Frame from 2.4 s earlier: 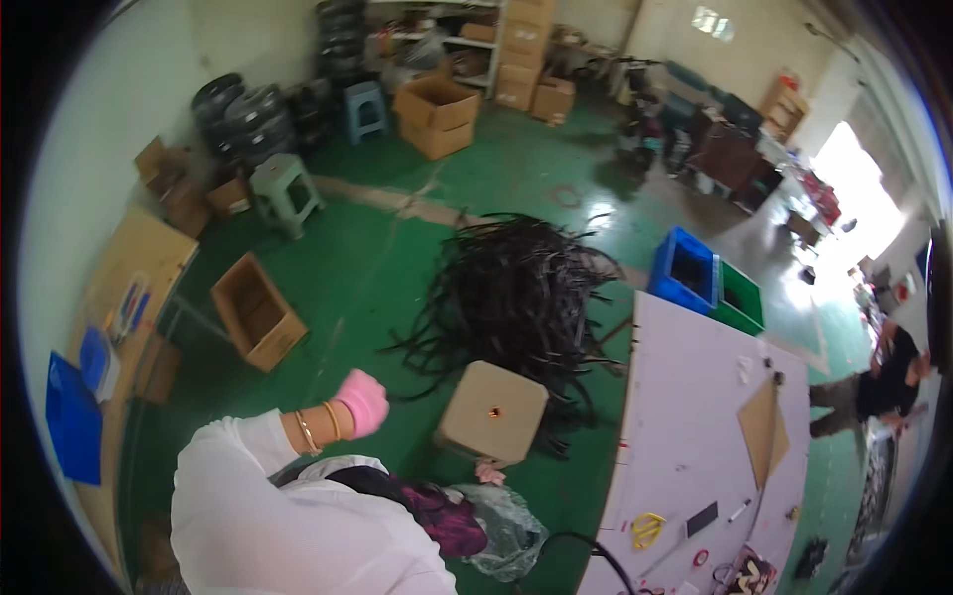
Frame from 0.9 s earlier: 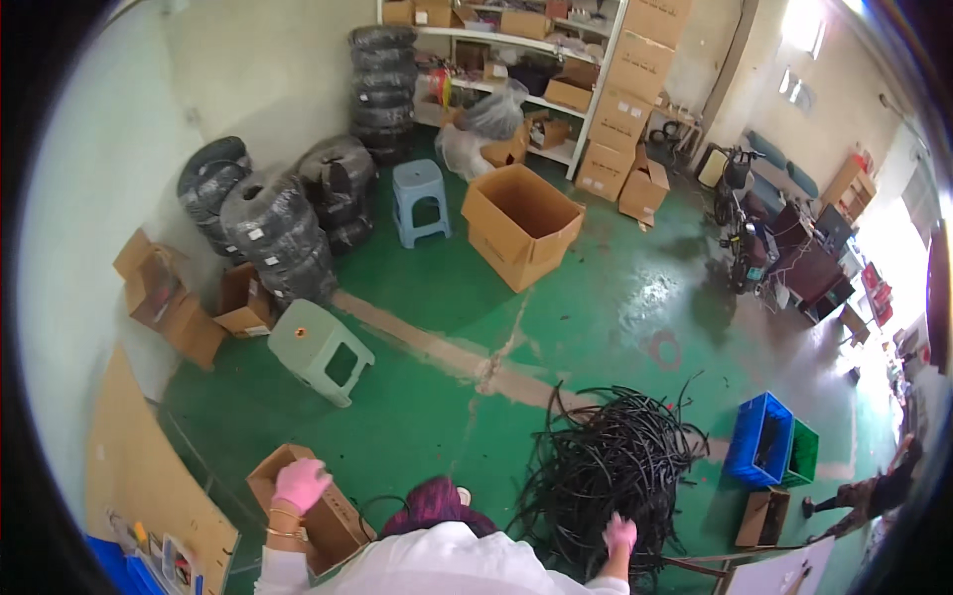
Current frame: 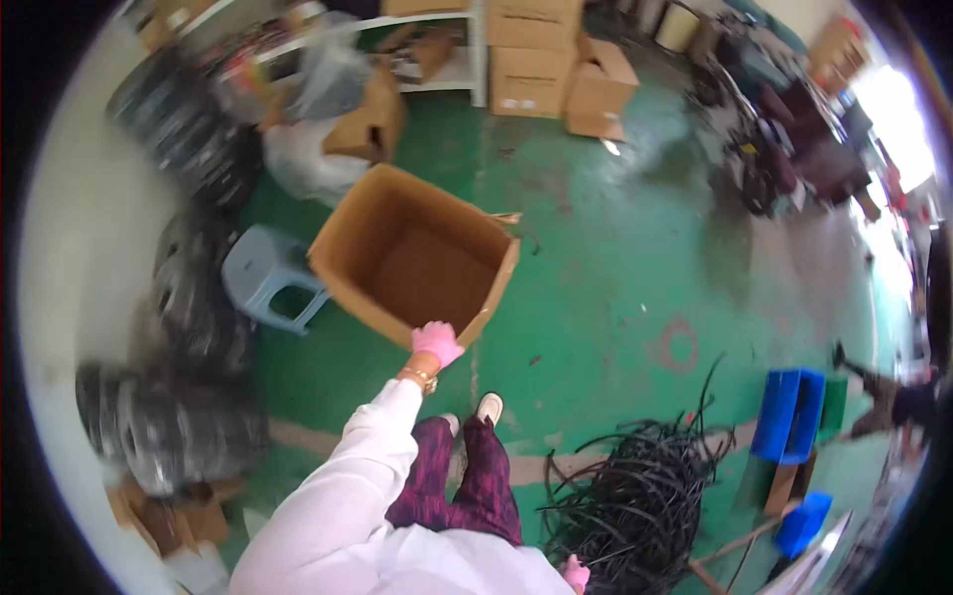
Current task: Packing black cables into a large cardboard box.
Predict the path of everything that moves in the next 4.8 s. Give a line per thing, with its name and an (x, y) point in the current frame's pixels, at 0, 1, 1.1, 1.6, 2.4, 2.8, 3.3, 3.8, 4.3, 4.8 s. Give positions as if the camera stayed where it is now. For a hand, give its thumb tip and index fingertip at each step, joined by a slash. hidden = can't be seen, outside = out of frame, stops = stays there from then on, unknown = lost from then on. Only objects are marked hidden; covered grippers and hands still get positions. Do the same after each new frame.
large open cardboard box: (417, 260) (624, 337) (627, 343) (639, 374) stops
single black cable: hidden (552, 581) (560, 580) (657, 484) (658, 566) (657, 523) hidden hidden hidden hidden
bundle of black cables: hidden hidden hidden hidden hidden (607, 560) (609, 559) outside outside (623, 591)
left hand: (464, 349)/(450, 339) (569, 395)/(579, 397) (570, 396)/(579, 398) (656, 436)/(657, 425) (597, 571)/(591, 569) (639, 530)/(650, 528) (617, 552)/(616, 550) (619, 540)/(623, 536) (604, 556)/(607, 553) (621, 567)/(627, 566)
right hand: (575, 555)/(571, 563) (553, 594)/(546, 593) (563, 591)/(558, 591) (650, 491)/(651, 483) (663, 562)/(659, 562) (604, 551)/(601, 554) (607, 573)/(614, 563) outside outside (630, 587)/(627, 594)

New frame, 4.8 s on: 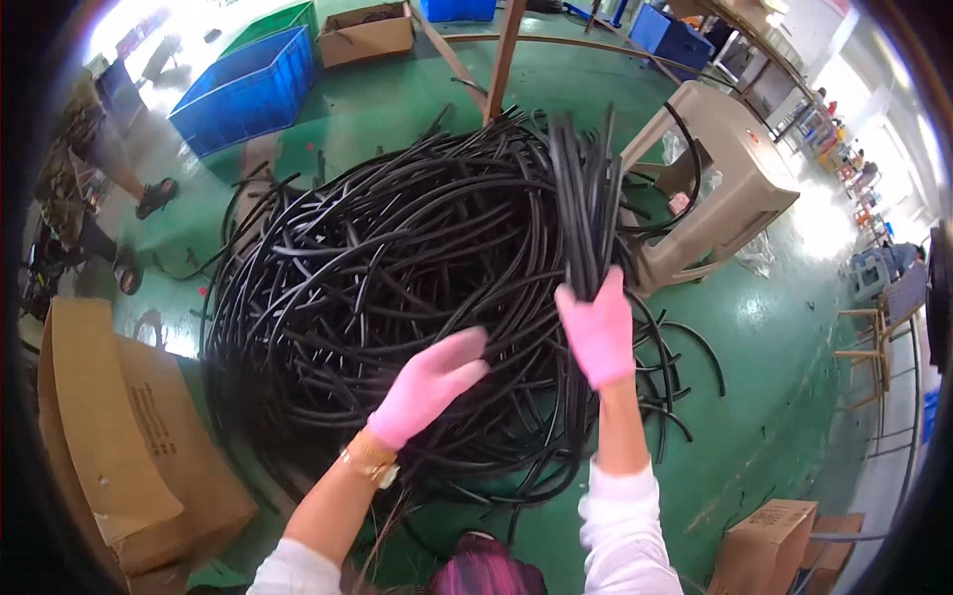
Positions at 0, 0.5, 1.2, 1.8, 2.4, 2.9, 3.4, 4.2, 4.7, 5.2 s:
bundle of black cables: (584, 297) (367, 433) (358, 462) (298, 426) (129, 380) hidden (80, 477) (191, 482) (190, 477) hidden
left hand: (478, 368)/(481, 339) (351, 414)/(353, 374) (363, 453)/(367, 417) (278, 387)/(287, 363) (73, 374)/(80, 382) unknown
right hand: (562, 288)/(597, 273) (388, 467)/(398, 454) (347, 322)/(348, 317) (334, 488)/(319, 452) (331, 486)/(312, 452) unknown

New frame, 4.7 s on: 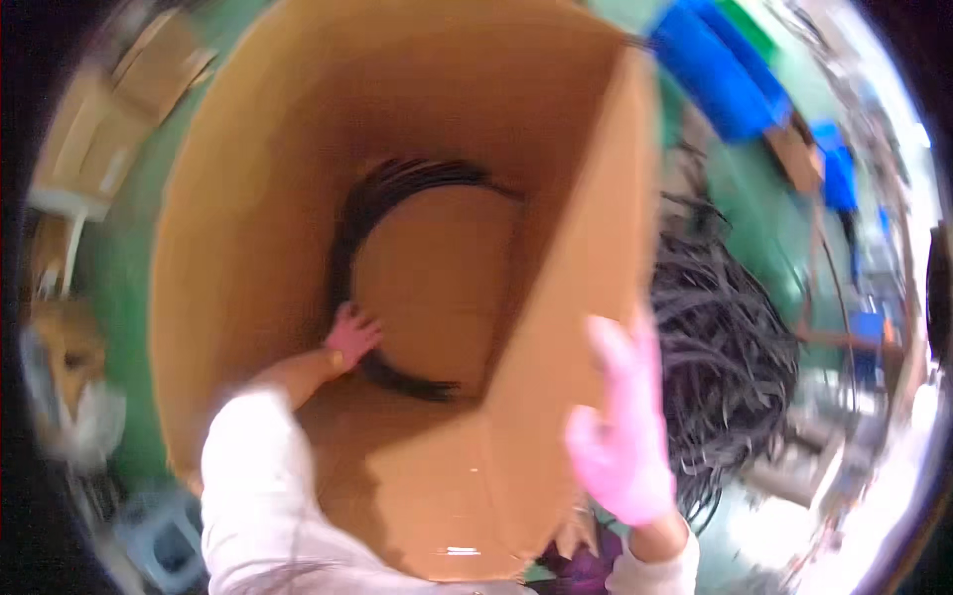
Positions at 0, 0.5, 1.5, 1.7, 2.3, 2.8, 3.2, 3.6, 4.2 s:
bundle of black cables: hidden hidden (677, 454) (679, 428) (680, 426) (653, 416) (649, 430) (657, 447) (710, 478)
left hand: (367, 364)/(384, 331) (817, 320)/(796, 257) (660, 469)/(660, 468) (676, 442)/(674, 445) (682, 443)/(682, 415) (664, 414)/(665, 404) (648, 440)/(649, 425) (663, 434)/(662, 436) (721, 460)/(726, 457)
right hand: (586, 410)/(601, 319) (786, 301)/(781, 301) (685, 462)/(694, 454) (700, 448)/(713, 438) (694, 416)/(682, 414) (646, 438)/(640, 427) (659, 430)/(652, 423) (675, 454)/(681, 436) (729, 452)/(736, 447)

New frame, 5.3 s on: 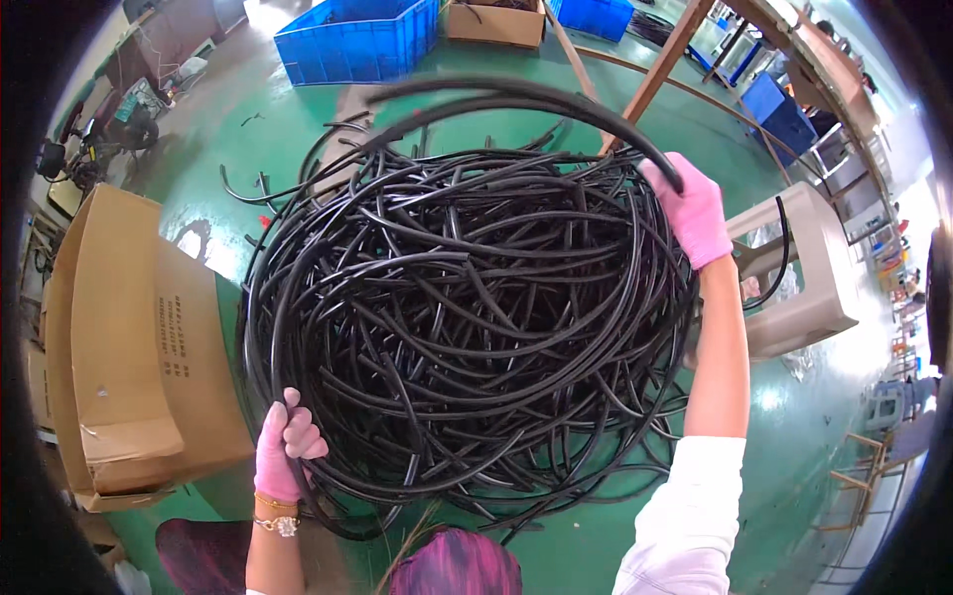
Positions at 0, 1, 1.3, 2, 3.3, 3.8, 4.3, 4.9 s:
bundle of black cables: (286, 409) (214, 467) (215, 488) (216, 527) (263, 537) (221, 565) hidden hidden
left hand: (273, 401)/(291, 395) (211, 427)/(220, 410) (239, 436)/(249, 425) (240, 449)/(250, 441) (342, 450)/(357, 419) (364, 553)/(386, 504) unknown
right hand: (641, 178)/(644, 170) (565, 321)/(559, 310) (591, 342)/(581, 334) (574, 390)/(562, 374) (388, 509)/(393, 467) (319, 417)/(317, 407) (150, 565)/(135, 415) (87, 377)/(81, 372)

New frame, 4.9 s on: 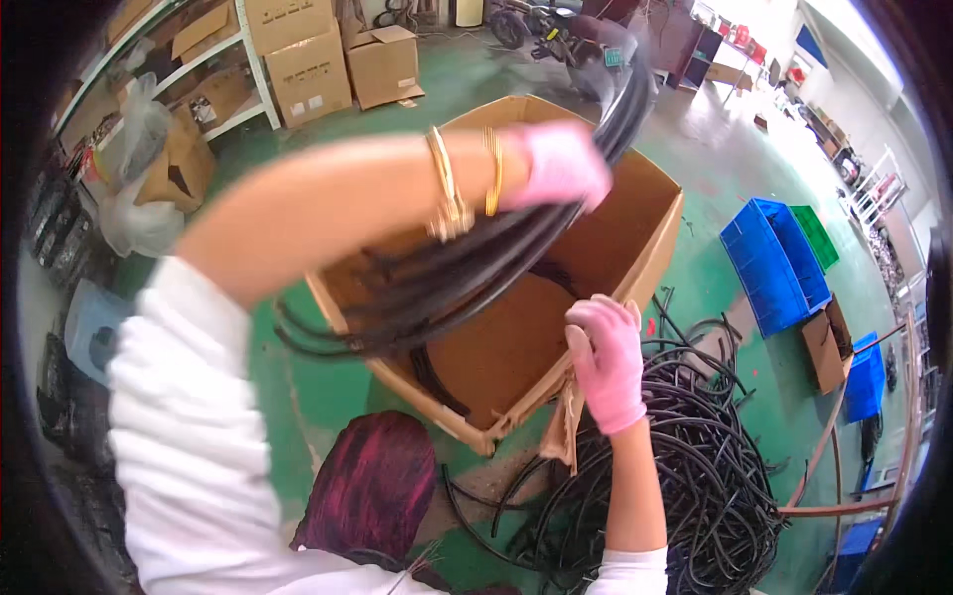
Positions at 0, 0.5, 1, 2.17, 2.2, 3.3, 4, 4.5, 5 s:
bundle of black cables: (543, 216) (561, 308) (544, 304) hidden hidden hidden hidden hidden hidden
bundle of black cables: hidden hidden hidden (673, 587) outside (685, 579) (666, 568) (706, 563) (698, 560)
left hand: (573, 206)/(580, 201) (555, 352)/(537, 328) (522, 298)/(522, 298) (559, 562)/(573, 549) (559, 560)/(573, 548) (552, 558)/(565, 546) (606, 557)/(633, 548) (631, 554)/(642, 546) (599, 562)/(607, 555)
right hand: (577, 331)/(575, 317) (577, 353)/(565, 355) (589, 345)/(572, 345) (662, 591)/(668, 587) outside/(687, 593) (679, 573)/(689, 571) (658, 570)/(669, 564) (705, 553)/(709, 553) (691, 556)/(691, 555)

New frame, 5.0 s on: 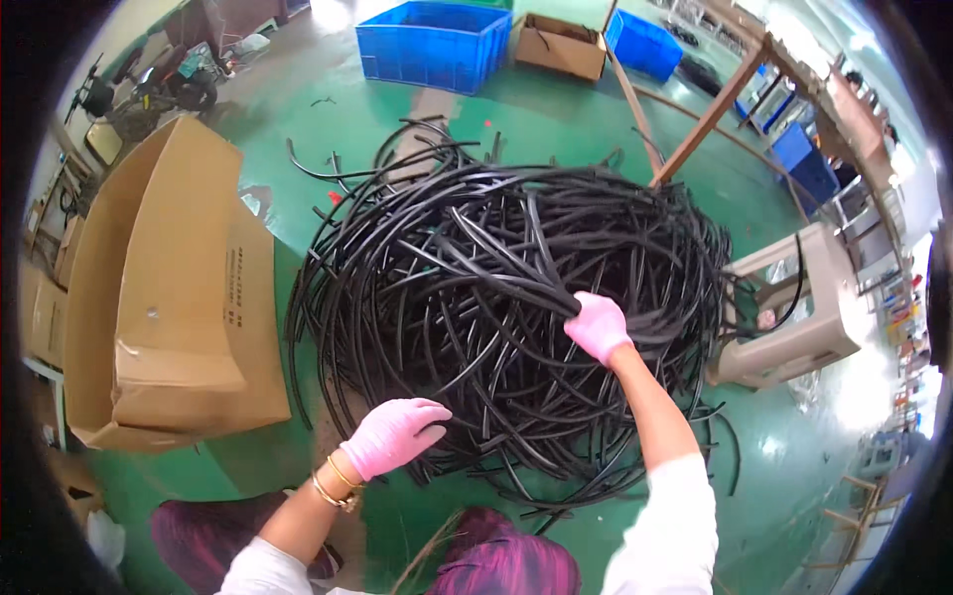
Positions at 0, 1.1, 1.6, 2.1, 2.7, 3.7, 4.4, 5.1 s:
bundle of black cables: (581, 309) hidden hidden (71, 312) (170, 348) (129, 357) stops
single black cable: hidden hidden hidden hidden (177, 267) (109, 276) (184, 360) hidden
left hand: (441, 429)/(444, 413) (211, 120)/(242, 112) unknown
right hand: (570, 314)/(574, 312) (298, 253)/(344, 141) unknown

